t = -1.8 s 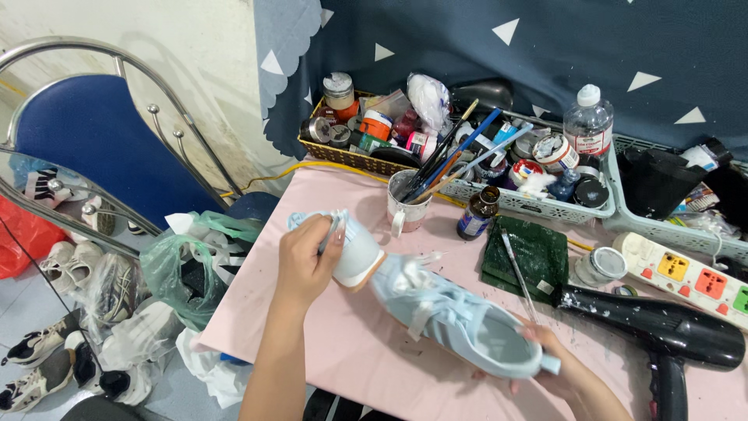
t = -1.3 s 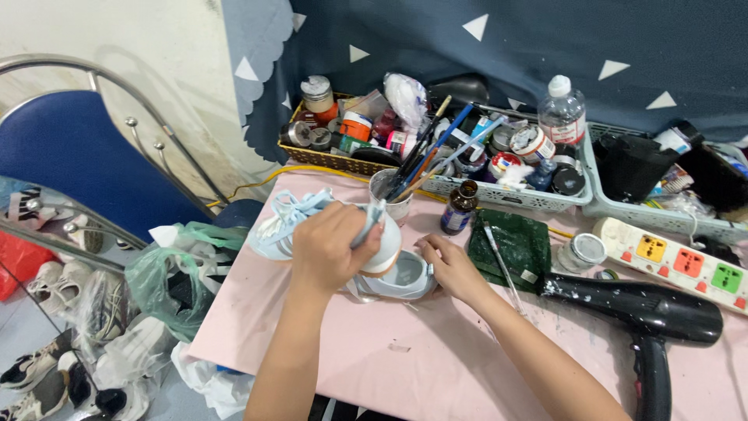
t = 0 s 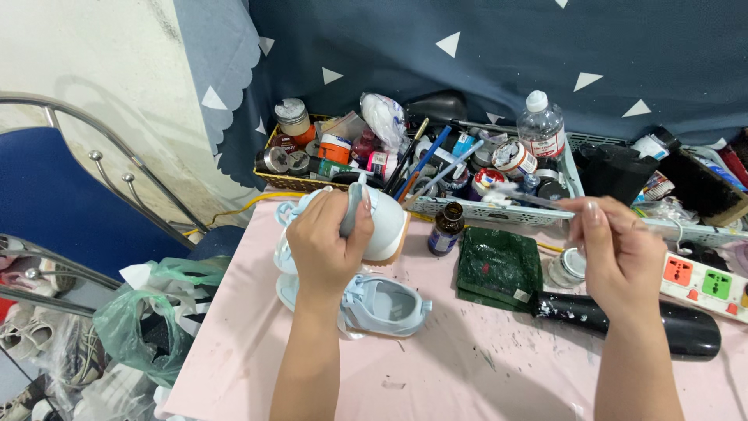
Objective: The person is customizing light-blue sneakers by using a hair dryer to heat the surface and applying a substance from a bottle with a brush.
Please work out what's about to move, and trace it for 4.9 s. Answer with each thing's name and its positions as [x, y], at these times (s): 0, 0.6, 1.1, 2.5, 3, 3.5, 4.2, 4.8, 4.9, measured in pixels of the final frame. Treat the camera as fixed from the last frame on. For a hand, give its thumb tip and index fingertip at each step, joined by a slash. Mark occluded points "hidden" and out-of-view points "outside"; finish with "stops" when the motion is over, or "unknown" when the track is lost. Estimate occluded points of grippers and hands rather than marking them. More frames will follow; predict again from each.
light-blue sneaker: [374, 222] [352, 212] [347, 213] [360, 215] [360, 216] [374, 218] [377, 225] [390, 251] [389, 251]
silver-handled paintbrush: [561, 207] [438, 199] [447, 190] [479, 190] [491, 190] [557, 202] [580, 229] [533, 322] [532, 320]
left hand: [367, 199]/[350, 218] [345, 185]/[330, 203] [336, 186]/[323, 201] [347, 186]/[334, 202] [351, 189]/[335, 204] [372, 190]/[349, 205] [377, 192]/[358, 211] [392, 223]/[368, 236] [394, 224]/[374, 237]
right hand: [582, 218]/[563, 207] [420, 210]/[426, 197] [448, 187]/[454, 187] [475, 187]/[487, 184] [482, 184]/[497, 185] [569, 192]/[578, 197] [581, 221]/[570, 222] [566, 328]/[578, 323] [557, 326]/[567, 319]

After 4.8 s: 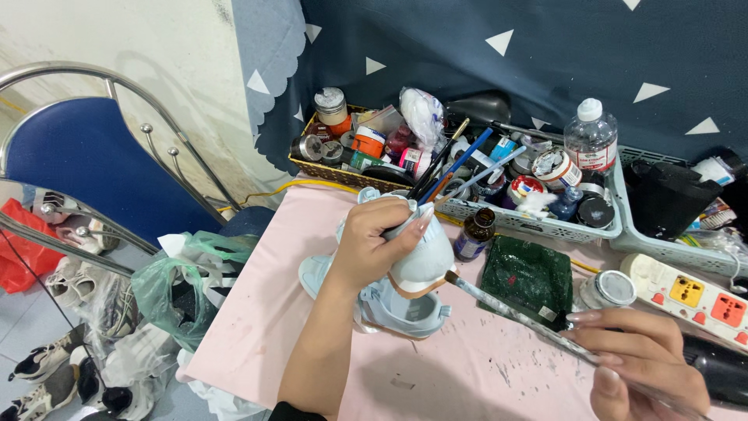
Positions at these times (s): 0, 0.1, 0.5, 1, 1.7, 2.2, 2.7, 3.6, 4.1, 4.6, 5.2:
silver-handled paintbrush: [567, 344] [566, 343] [582, 340] [570, 344] [559, 346] [550, 343] [558, 347] [572, 339] [576, 343] [566, 345] [572, 348]
right hand: [603, 354]/[617, 350] [592, 351]/[604, 346] [620, 351]/[639, 354] [598, 355]/[621, 350] [590, 360]/[605, 358] [574, 362]/[589, 362] [581, 364]/[597, 359] [586, 344]/[608, 340] [588, 350]/[602, 348] [580, 350]/[592, 346] [592, 351]/[606, 343]

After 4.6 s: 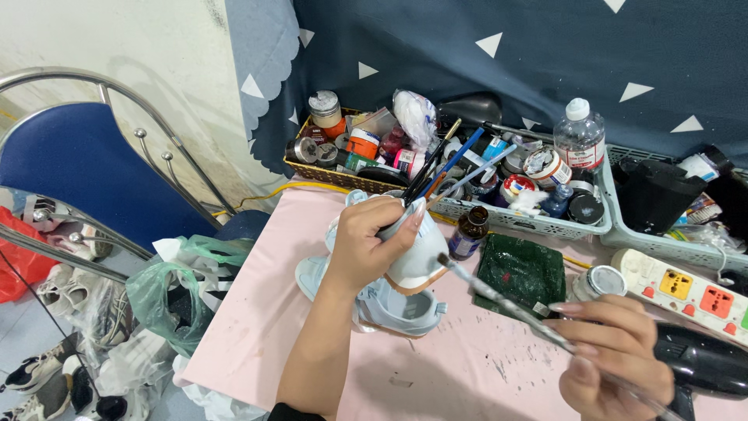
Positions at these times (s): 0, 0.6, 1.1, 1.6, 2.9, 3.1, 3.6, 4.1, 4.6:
light-blue sneaker: [415, 250] [418, 251] [415, 248] [416, 247] [415, 269] [424, 270] [429, 301] [427, 310] [424, 311]
silver-handled paintbrush: [559, 338] [565, 341] [570, 344] [570, 332] [590, 355] stops
black hair dryer: [699, 363] [699, 363] [699, 363] [699, 363] [664, 352] [663, 347] [731, 346] [726, 325] [727, 326]
left hand: [420, 219]/[391, 232] [423, 219]/[393, 233] [419, 216]/[399, 229] [418, 217]/[396, 230] [450, 308]/[445, 298] [469, 314]/[464, 299] [486, 323]/[483, 314] [462, 329]/[463, 306] [457, 332]/[458, 309]
right hand: [572, 343]/[584, 339] [583, 343]/[597, 335] [585, 347]/[599, 339] [592, 334]/[606, 331] [643, 401]/[703, 407] [643, 395]/[663, 403] [693, 416]/[716, 386] [694, 398]/[716, 362] [693, 399]/[716, 361]

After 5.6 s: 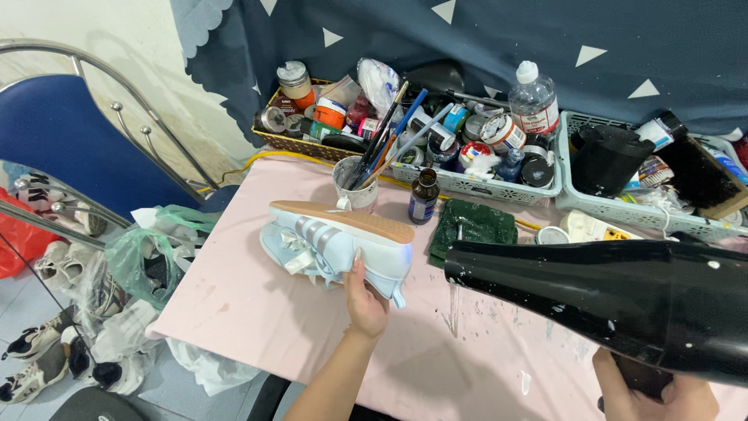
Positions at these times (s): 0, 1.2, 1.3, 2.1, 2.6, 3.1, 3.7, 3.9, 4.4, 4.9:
light-blue sneaker: [345, 243] [331, 235] stops
black hair dryer: [625, 298] [633, 307] [633, 307] [624, 302] [612, 302] [611, 297] [611, 299] [612, 300] [611, 297] [609, 279]
left hand: [356, 262]/[366, 239] [342, 251]/[352, 229] [342, 251]/[353, 230] [335, 252]/[345, 231] [326, 254]/[337, 231] [325, 257]/[339, 235] [333, 259]/[344, 235] [336, 258]/[346, 236] [340, 256]/[350, 240] [346, 258]/[354, 237]
right hand: [602, 350]/[632, 321] [607, 349]/[634, 323] [606, 349]/[634, 322] [598, 350]/[627, 322] [592, 346]/[621, 316] [587, 345]/[616, 316] [590, 347]/[620, 316] [591, 349]/[619, 317] [591, 344]/[619, 319] [579, 335]/[610, 313]

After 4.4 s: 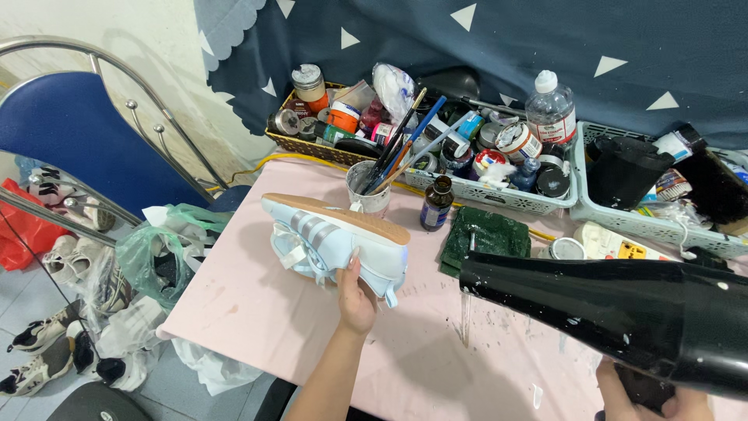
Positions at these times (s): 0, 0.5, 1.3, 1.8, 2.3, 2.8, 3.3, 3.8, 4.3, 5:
light-blue sneaker: [339, 239] [339, 241] [337, 239] [342, 238] [339, 238] [329, 240] [350, 242] [362, 233] [432, 197] [483, 167]
black hair dryer: [631, 313] [629, 295] [645, 310] [656, 302] [613, 309] [623, 313] stops
left hand: [353, 261]/[363, 245] [359, 263]/[367, 242] [353, 259]/[361, 237] [360, 258]/[366, 236] [360, 247]/[374, 242] [341, 277]/[349, 246] [391, 270]/[400, 248] [403, 270]/[415, 268] [439, 225]/[452, 235] [529, 228]/[504, 246]
right hand: [609, 360]/[639, 336] [596, 350]/[628, 329] [628, 364]/[671, 337] [619, 347]/[647, 340] [588, 353]/[632, 362] [543, 322]/[560, 313] [414, 320]/[431, 269] [428, 304]/[468, 247] [429, 278]/[479, 222] [461, 267]/[538, 231]

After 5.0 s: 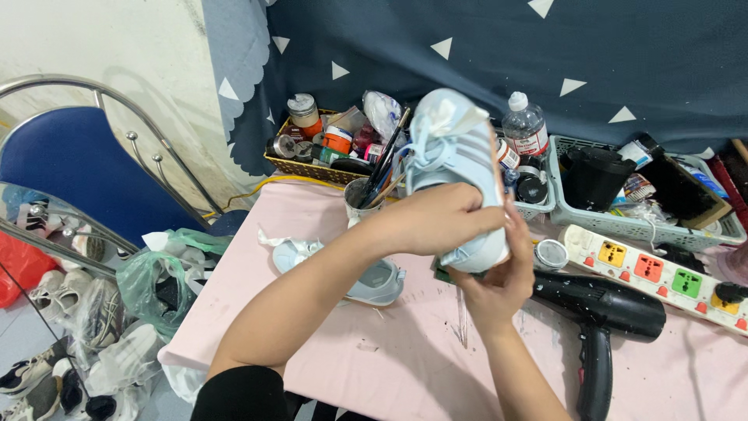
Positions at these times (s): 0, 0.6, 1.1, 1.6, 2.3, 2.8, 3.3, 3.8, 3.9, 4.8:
light-blue sneaker: [456, 170] [501, 185] [476, 152] [434, 116] [358, 105] [357, 107] [364, 114] [378, 123] [376, 127] [373, 128]
silver-handled paintbrush: [460, 316] [460, 316] [463, 284] [534, 233] [431, 165] [504, 174] [528, 223] [465, 250] [481, 258] [469, 264]
left hand: [497, 218]/[479, 238] [490, 200]/[502, 200] [469, 183]/[468, 195] [414, 182]/[429, 181] [361, 153]/[374, 156] [362, 153]/[373, 163] [368, 158]/[382, 160] [380, 160]/[395, 163] [379, 159]/[394, 162] [376, 154]/[385, 172]
right hand: [444, 260]/[505, 221] [506, 264]/[560, 241] [459, 314]/[471, 295] [528, 245]/[524, 230] [429, 173]/[440, 176] [492, 174]/[491, 185] [545, 226]/[527, 223] [506, 274]/[505, 266] [509, 284]/[513, 274] [518, 277]/[514, 268]

